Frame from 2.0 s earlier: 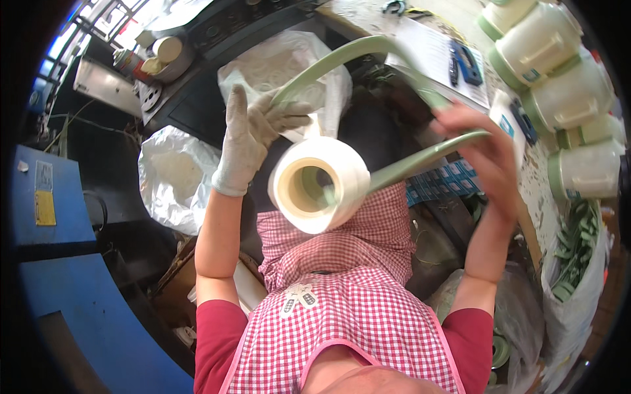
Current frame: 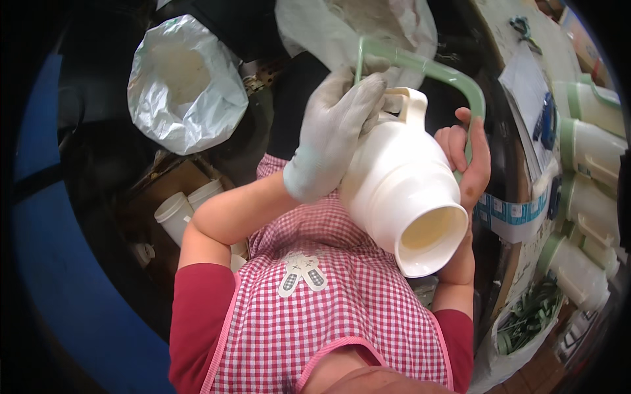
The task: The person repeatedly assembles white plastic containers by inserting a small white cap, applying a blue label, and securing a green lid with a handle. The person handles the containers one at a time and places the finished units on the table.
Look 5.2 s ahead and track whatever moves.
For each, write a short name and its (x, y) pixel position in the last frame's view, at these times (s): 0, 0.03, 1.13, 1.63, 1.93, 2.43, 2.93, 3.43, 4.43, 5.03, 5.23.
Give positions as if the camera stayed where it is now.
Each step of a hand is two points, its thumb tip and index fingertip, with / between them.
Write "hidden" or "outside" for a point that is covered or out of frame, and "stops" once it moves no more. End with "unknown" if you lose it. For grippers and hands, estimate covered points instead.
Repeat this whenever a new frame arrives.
white jug with green base: (402, 192) (403, 186) hidden hidden hidden hidden hidden hidden hidden (604, 102) (604, 102)
white plastic jug: hidden hidden hidden hidden hidden (218, 220) (208, 194) (371, 126) (369, 126) (370, 128) (378, 147)
green carrying handle: (429, 67) (440, 56) hidden hidden hidden hidden hidden hidden hidden hidden hidden
blue barcode label: hidden hidden hidden (536, 183) (541, 172) (525, 163) (492, 145) (437, 177) (373, 184) (372, 218) (375, 251)
left hand: (370, 77)/(379, 67) (372, 83)/(381, 68) (246, 62)/(271, 73) (291, 65)/(313, 83) (229, 102)/(253, 106) (190, 203)/(180, 201) (211, 229)/(206, 224) (363, 145)/(378, 141) (358, 141)/(377, 136) (355, 164)/(387, 153) outside/(406, 47)
right hand: (480, 127)/(452, 113) (493, 138)/(460, 116) (605, 118)/(606, 127) (536, 195)/(543, 193) (543, 187)/(548, 185) (556, 215)/(558, 217) (500, 154)/(517, 145) (445, 176)/(451, 160) (395, 187)/(397, 175) (388, 14)/(380, 25) (410, 56)/(408, 67)

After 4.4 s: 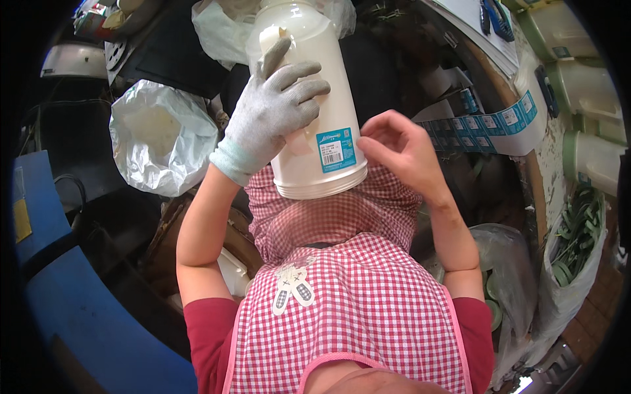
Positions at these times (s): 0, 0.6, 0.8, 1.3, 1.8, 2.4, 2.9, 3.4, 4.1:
white plastic jug: (308, 98) (305, 98) (305, 106) (98, 143) (132, 140) (193, 121) (222, 108) (183, 118) (282, 123)
blue barcode label: (336, 150) (341, 179) (340, 207) (233, 124) hidden hidden hidden (323, 121) hidden
left hand: (300, 115)/(313, 101) (297, 134)/(317, 109) outside/(294, 14) (45, 255)/(55, 90) (141, 154)/(93, 138) (272, 152)/(201, 81) (291, 155)/(235, 82) (32, 141)/(59, 67) (247, 8)/(250, 17)
right hand: (356, 142)/(357, 131) outside/(277, 11) (270, 16)/(290, 26) unknown

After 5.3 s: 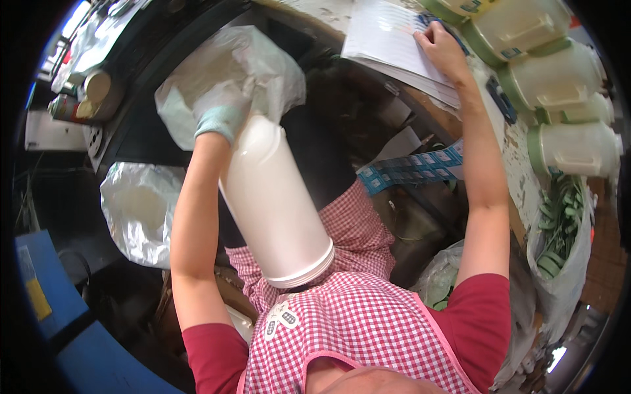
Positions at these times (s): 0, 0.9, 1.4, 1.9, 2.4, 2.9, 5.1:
white plastic jug: (274, 202) (273, 195) (274, 196) (143, 226) (157, 99) (400, 126) (278, 186)
blue barcode label: hidden hidden hidden hidden hidden (267, 206) (212, 134)
black utility knife: hidden (297, 170) (437, 46) stops
left hand: (250, 78)/(235, 89) (258, 177)/(228, 144) (217, 135)/(203, 109) (80, 266)/(45, 195) (149, 265)/(186, 197) unknown
right hand: (419, 33)/(431, 38) (283, 172)/(309, 159) (411, 57)/(422, 41) (360, 107)/(324, 114) unknown

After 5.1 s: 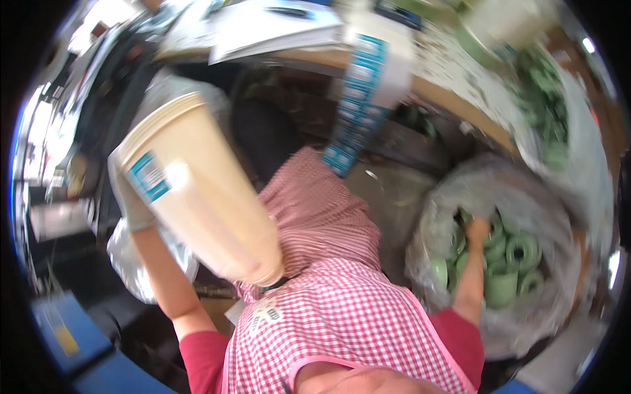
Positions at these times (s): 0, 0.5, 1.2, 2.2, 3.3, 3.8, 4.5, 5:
white plastic jug: (202, 192) (176, 235) (144, 252) (171, 241) (152, 215) (200, 222) (187, 269) (187, 269)
green carrying handle: hidden hidden hidden hidden hidden hidden (323, 94) (91, 129)
round green lid: hidden (116, 144) (99, 204) (124, 185) (180, 138) hidden hidden hidden
blue barcode label: (149, 177) (162, 241) (127, 266) (147, 233) hidden hidden hidden hidden
left hand: (116, 165)/(127, 152) (95, 205)/(110, 166) (94, 264)/(79, 215) (114, 195)/(111, 184) (157, 206)/(148, 189) (165, 194)/(176, 174) (165, 194)/(118, 126) (101, 248)/(130, 264)
right hand: (466, 221)/(474, 216) (184, 142)/(145, 74) (113, 144)/(105, 152) (141, 207)/(113, 166) (458, 50)/(457, 52) (537, 111)/(538, 115) (373, 102)/(398, 75) (137, 141)/(149, 102)

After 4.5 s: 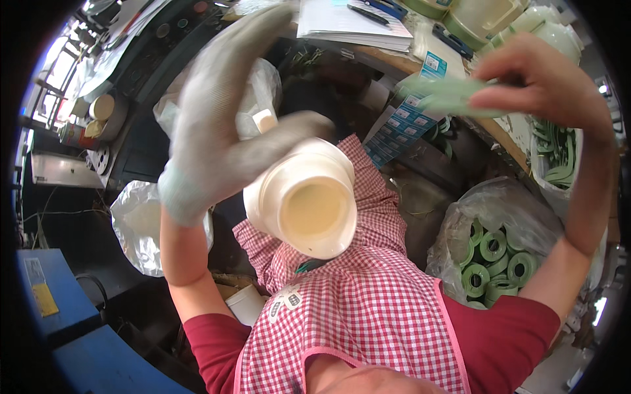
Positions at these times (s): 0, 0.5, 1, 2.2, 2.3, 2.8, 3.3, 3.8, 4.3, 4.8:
white plastic jug: (304, 197) (304, 197) (285, 210) (226, 145) (316, 44) hidden hidden hidden hidden hidden
white plastic jug: (246, 303) (246, 303) (246, 303) (246, 303) (246, 303) (243, 304) (223, 293) (161, 158) (264, 151) (277, 145)
green carrying handle: (449, 97) (241, 10) (247, 94) (193, 293) (319, 160) hidden hidden hidden hidden hidden
blue barcode label: hidden hidden hidden hidden hidden (447, 77) (447, 77) (444, 75) (445, 66) (399, 104)
left hand: (312, 112)/(303, 24) (162, 151)/(191, 184) (193, 200)/(224, 177) (114, 151)/(120, 112) (109, 175)/(117, 127) (232, 289)/(222, 286) (230, 292)/(221, 296) (216, 254)/(204, 241) (329, 208)/(322, 193) (210, 172)/(223, 165)
right hand: (485, 115)/(500, 104) (304, 50)/(305, 30) (315, 112)/(292, 114) (287, 63)/(283, 79) (438, 32)/(410, 28) outside (456, 81)/(461, 70) (452, 75)/(452, 70) (452, 70)/(455, 68) (458, 82)/(460, 79)

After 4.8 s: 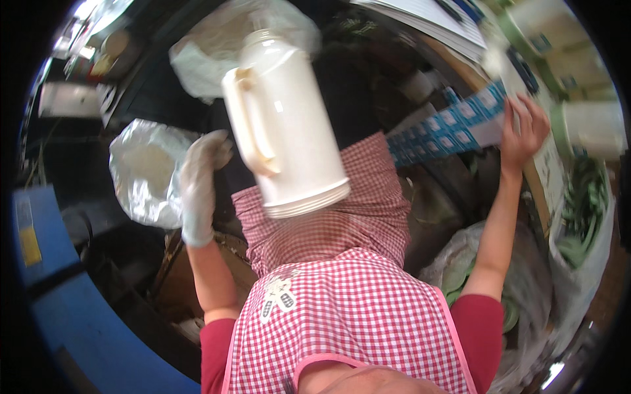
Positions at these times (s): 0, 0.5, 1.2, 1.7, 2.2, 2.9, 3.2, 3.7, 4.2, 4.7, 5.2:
white plastic jug: (286, 123) (292, 125) (294, 128) (296, 131) (318, 159) (128, 202) (133, 177) (185, 164) (184, 169) (106, 213) (230, 122)
blue barcode label: (437, 106) (329, 168) (321, 169) (338, 205) (272, 180) (192, 150) hidden hidden hidden (195, 144) hidden
small white ring: hidden hidden hidden hidden hidden hidden (270, 38) (292, 55) hidden hidden hidden
left hand: (203, 146)/(221, 137) (273, 136)/(271, 130) (275, 138)/(274, 134) (308, 204)/(297, 185) (251, 28)/(321, 28) (69, 272)/(68, 228) (133, 206)/(95, 181) (224, 175)/(149, 141) (245, 190)/(176, 145) (83, 194)/(82, 155) (151, 32)/(143, 57)
right hand: (507, 101)/(511, 100) (336, 160)/(338, 146) (327, 169)/(331, 160) (306, 37)/(334, 1) (299, 90)/(327, 82) (273, 44)/(267, 44) (267, 45)/(267, 43) (306, 82)/(294, 70) (226, 204)/(204, 193) outside outside

